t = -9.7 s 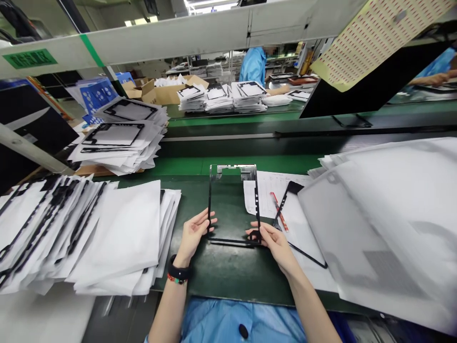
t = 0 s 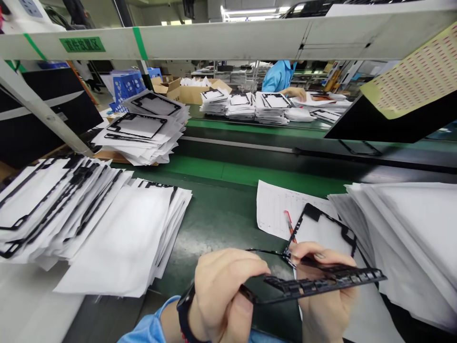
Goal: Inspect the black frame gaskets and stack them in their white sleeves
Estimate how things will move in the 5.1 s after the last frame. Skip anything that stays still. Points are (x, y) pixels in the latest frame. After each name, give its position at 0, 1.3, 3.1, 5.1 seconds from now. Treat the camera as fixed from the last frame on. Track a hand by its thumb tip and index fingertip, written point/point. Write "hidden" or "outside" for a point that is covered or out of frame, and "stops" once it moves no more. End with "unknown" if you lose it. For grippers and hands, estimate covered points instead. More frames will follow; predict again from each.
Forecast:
black frame gasket: (307, 278) (280, 296) (230, 278) (318, 250)
left hand: (253, 288)/(272, 273) (286, 314)/(276, 283) (119, 239)/(166, 235) (217, 233)/(216, 230)
right hand: (320, 258)/(319, 261) (308, 327)/(282, 293) outside/(316, 342) outside/(384, 255)

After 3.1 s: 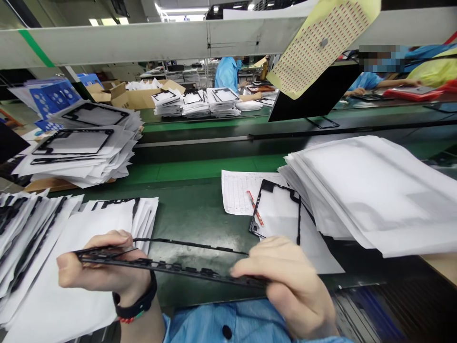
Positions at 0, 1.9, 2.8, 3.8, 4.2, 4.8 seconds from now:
black frame gasket: (175, 260) (238, 211) (155, 248) (192, 236) (213, 238) (212, 211)
left hand: (48, 268)/(115, 247) (169, 227)/(160, 223) (224, 224)/(223, 219) (141, 286)/(155, 300) (164, 245)/(178, 230) (174, 231)/(179, 213)
right hand: (263, 284)/(238, 279) (334, 252)/(281, 199) (250, 209)/(241, 228) (225, 226)/(208, 228) (257, 240)/(240, 235) (250, 203)/(237, 194)

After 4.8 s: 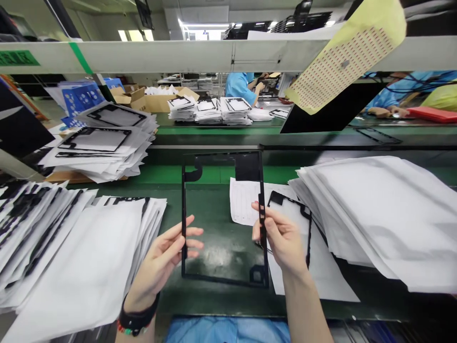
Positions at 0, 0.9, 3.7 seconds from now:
black frame gasket: (224, 219) (217, 207) (251, 258)
left hand: (185, 235)/(190, 217) (191, 224)/(194, 214) outside/(197, 342)
right hand: (264, 215)/(250, 204) (245, 224)/(244, 215) (288, 209)/(283, 225)

